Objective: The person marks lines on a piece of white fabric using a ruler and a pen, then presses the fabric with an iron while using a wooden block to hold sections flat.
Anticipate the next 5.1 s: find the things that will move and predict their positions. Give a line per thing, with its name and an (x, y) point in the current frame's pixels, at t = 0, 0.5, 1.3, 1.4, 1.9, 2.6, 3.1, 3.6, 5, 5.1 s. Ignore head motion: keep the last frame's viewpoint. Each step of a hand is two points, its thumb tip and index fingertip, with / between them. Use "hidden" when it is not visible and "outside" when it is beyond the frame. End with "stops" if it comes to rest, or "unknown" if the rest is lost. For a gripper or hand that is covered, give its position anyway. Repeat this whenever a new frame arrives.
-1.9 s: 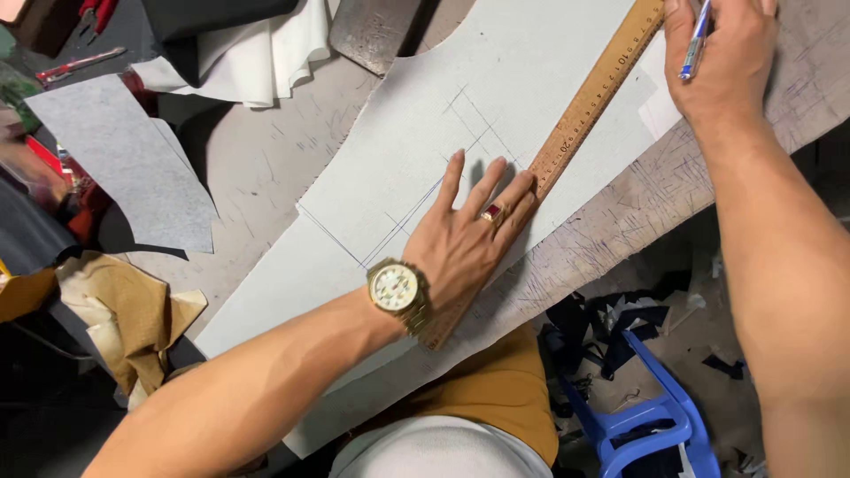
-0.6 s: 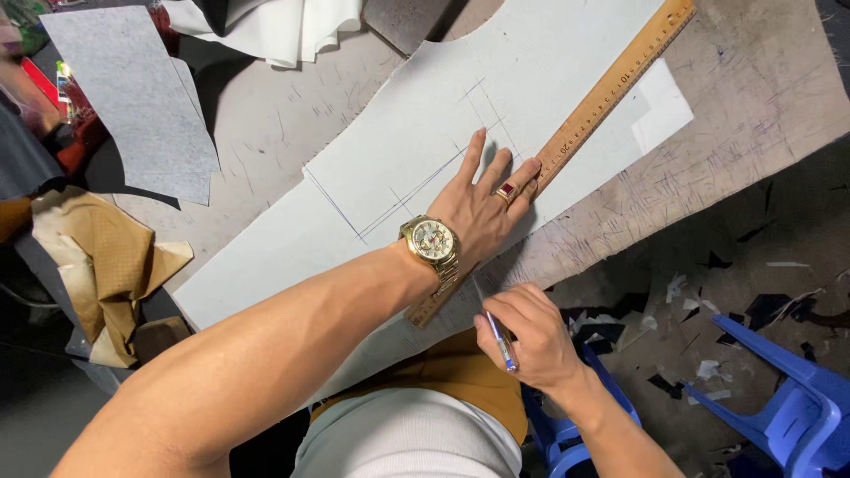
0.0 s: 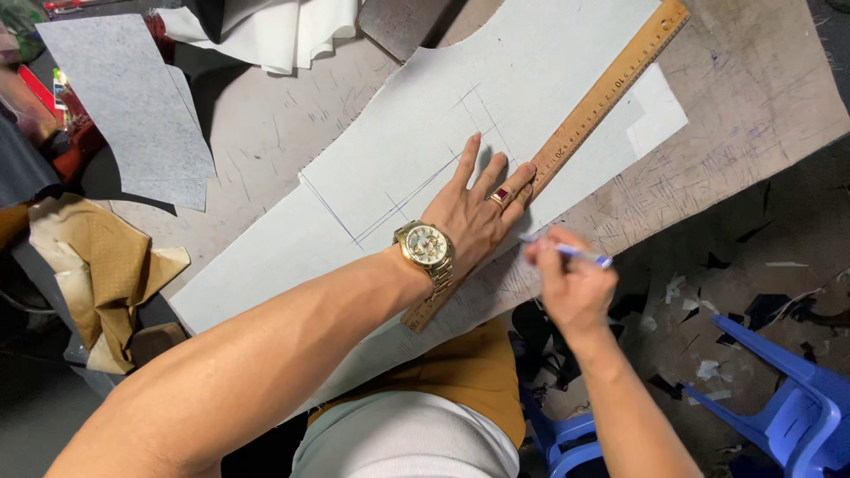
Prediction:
wooden ruler: (549, 162) (549, 162) (557, 153) (561, 150) (565, 134) (560, 148) (564, 140) (566, 138) (512, 170) (456, 193)
blue ballpoint pen: (568, 251) (604, 229) (612, 116) (618, 113) (566, 247) (536, 277) (551, 263) (663, 116) (659, 120) (742, 87)
left hand: (483, 234)/(526, 194) (479, 236)/(526, 193) (522, 183)/(566, 144) (522, 182)/(565, 144) (520, 182)/(555, 148) (542, 176)/(564, 140) (524, 180)/(553, 151) (520, 181)/(555, 146) (479, 216)/(505, 164) (441, 227)/(453, 182)
right hand: (534, 247)/(535, 239) (569, 216)/(561, 216) (594, 123)/(592, 94) (601, 119)/(598, 89) (542, 244)/(541, 230) (523, 262)/(521, 259) (538, 241)/(536, 232) (644, 104)/(642, 98) (620, 131)/(630, 118) (679, 97)/(699, 88)

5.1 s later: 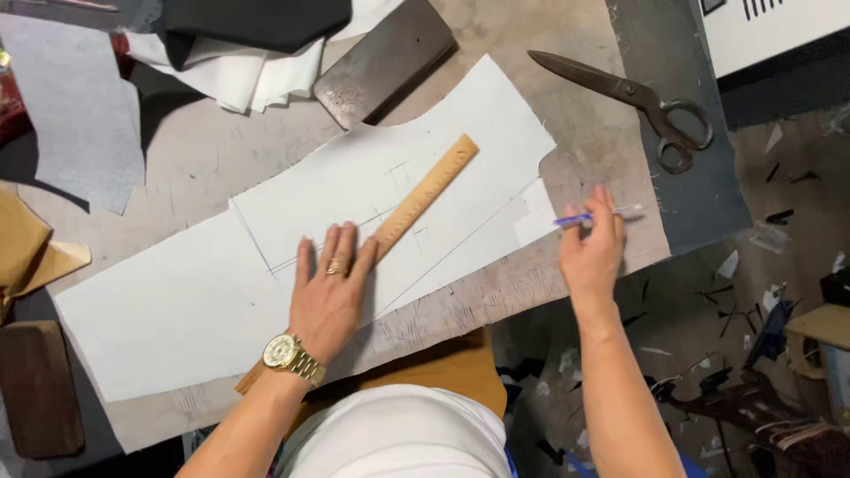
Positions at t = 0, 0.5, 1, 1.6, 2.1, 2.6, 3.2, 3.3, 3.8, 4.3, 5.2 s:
wooden ruler: (375, 250) (317, 281) (317, 281) (317, 281) (311, 279) (240, 263) (177, 115) stops
blue ballpoint pen: (596, 216) (541, 207) (574, 187) (578, 183) (576, 215) (599, 218) (598, 218) (595, 220) (584, 219) (601, 190) (607, 148)
dark wooden pressing block: (385, 64) (385, 64) (385, 64) (385, 64) (385, 64) (385, 64) (385, 64) (385, 64) (412, 24) (419, 23) (419, 23)
left hand: (357, 276)/(375, 239) outside unknown
right hand: (556, 212)/(571, 209) (517, 220)/(522, 207) (549, 205)/(552, 189) (549, 201)/(551, 187) (546, 221)/(555, 207) (565, 220)/(578, 208) (565, 219)/(574, 211) (564, 219)/(573, 209) (560, 223)/(568, 212) (595, 196)/(581, 183) (585, 174)/(584, 161)

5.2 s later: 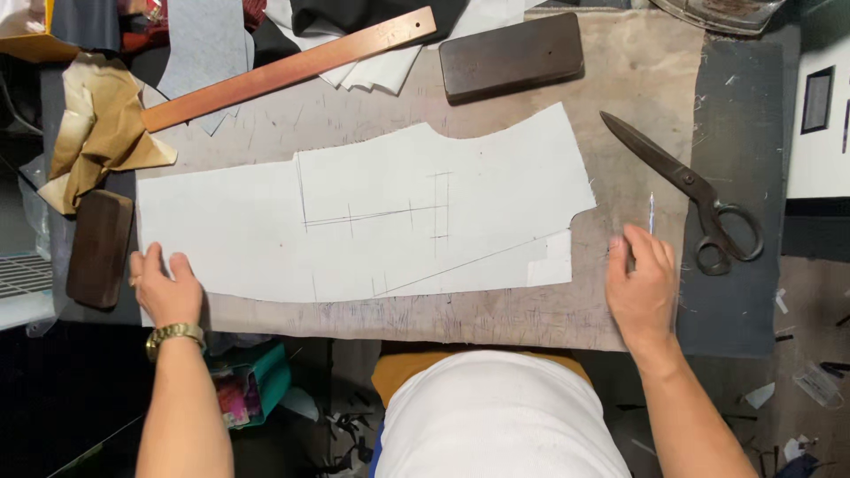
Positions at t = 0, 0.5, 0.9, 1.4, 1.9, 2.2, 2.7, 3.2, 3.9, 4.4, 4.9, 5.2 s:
long white fabric panel: (361, 220) (352, 229) (363, 231) (372, 231) (316, 238) (352, 235) stops
small white interfacing piece: hidden outside outside outside outside outside outside outside (538, 17) (520, 49) (502, 22) (508, 150)
black fabric piece: (332, 13) (332, 13) (332, 13) (332, 13) (332, 13) (332, 13) (332, 13) outside (340, 15) stops
left hand: (180, 257)/(160, 244) (143, 242)/(110, 265) (155, 237)/(148, 239) (184, 247)/(171, 248) (342, 245)/(320, 213) (306, 241)/(279, 219) outside (267, 28)/outside outside (491, 6)/(483, 20) outside (477, 178)/(467, 186)
right hand: (616, 244)/(620, 232) (536, 274)/(568, 256) (552, 271)/(584, 265) (560, 268)/(596, 258) (613, 190)/(635, 178) outside outside outside outside outside (532, 19)/(531, 10) (543, 146)/(547, 147)

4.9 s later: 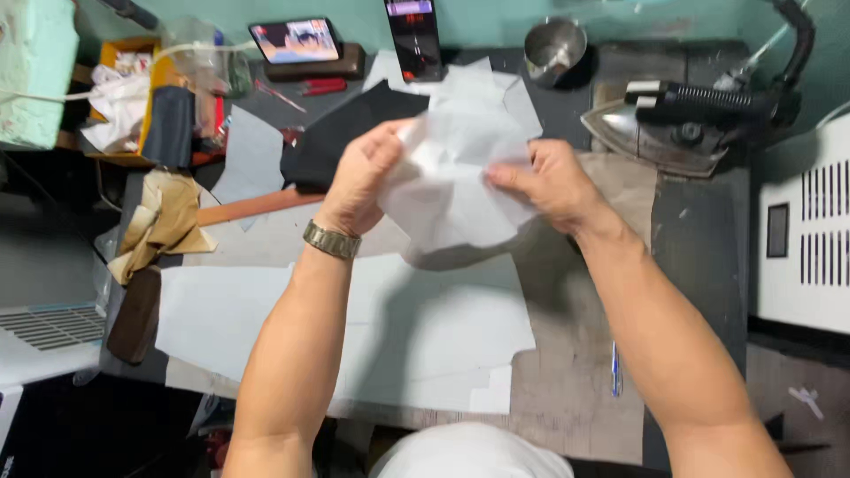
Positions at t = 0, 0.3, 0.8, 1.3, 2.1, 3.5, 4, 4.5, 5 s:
small white interfacing piece: (458, 183) (479, 263) (472, 309) stops
left hand: (423, 152)/(428, 141) (450, 287)/(443, 292) (427, 336)/(410, 350) (440, 342)/(438, 300) stops
right hand: (484, 179)/(486, 169) (507, 264)/(513, 262) (525, 324)/(541, 309) (533, 322)/(551, 303) (532, 321)/(549, 305) (517, 296)/(511, 281) (510, 301)/(510, 289) stops

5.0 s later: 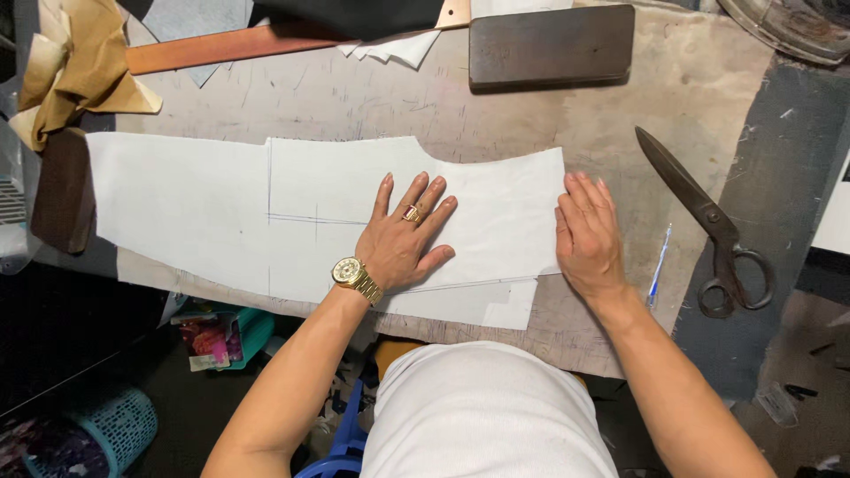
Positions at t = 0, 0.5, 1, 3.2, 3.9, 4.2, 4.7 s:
steam iron: (790, 24) (790, 24) (790, 24) outside (494, 246) (519, 226) (576, 194)
right hand: (553, 211)/(552, 198) (548, 199)/(545, 186) (532, 205)/(534, 191) outside (487, 206)/(523, 210) (515, 181)/(558, 191) (579, 141)/(618, 160)

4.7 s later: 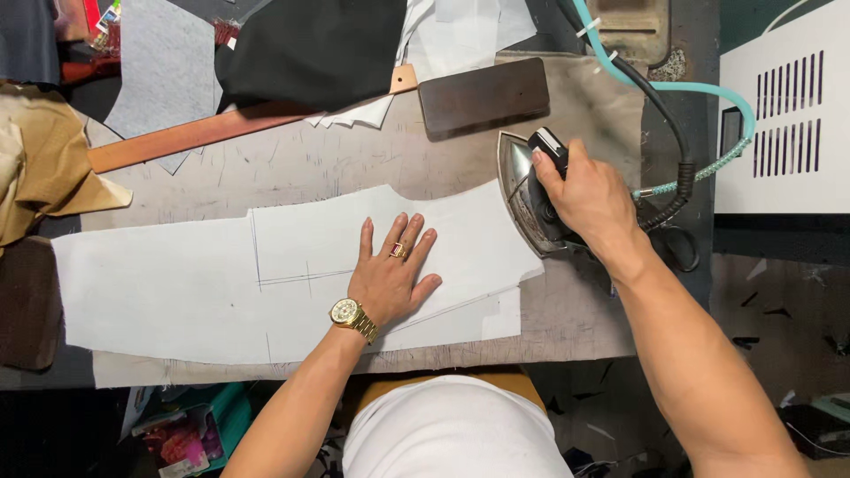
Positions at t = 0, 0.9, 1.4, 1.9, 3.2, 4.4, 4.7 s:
steam iron: (547, 197) (527, 262) (589, 299) (474, 239) (587, 256) (447, 288) (431, 307)
dark wooden pressing block: (483, 98) (483, 98) (483, 98) (483, 98) (457, 214) (274, 230) (275, 229)
left hand: (441, 277)/(433, 233) (439, 277)/(432, 233) (439, 277)/(432, 233) (356, 276)/(339, 243) (437, 242)/(447, 203) (279, 267)/(252, 240) (279, 266)/(252, 239)
right hand: (538, 155)/(568, 165) (515, 233)/(537, 240) (585, 265)/(599, 273) (455, 255)/(483, 240) (587, 241)/(593, 234) (418, 293)/(448, 286) (406, 324)/(434, 315)

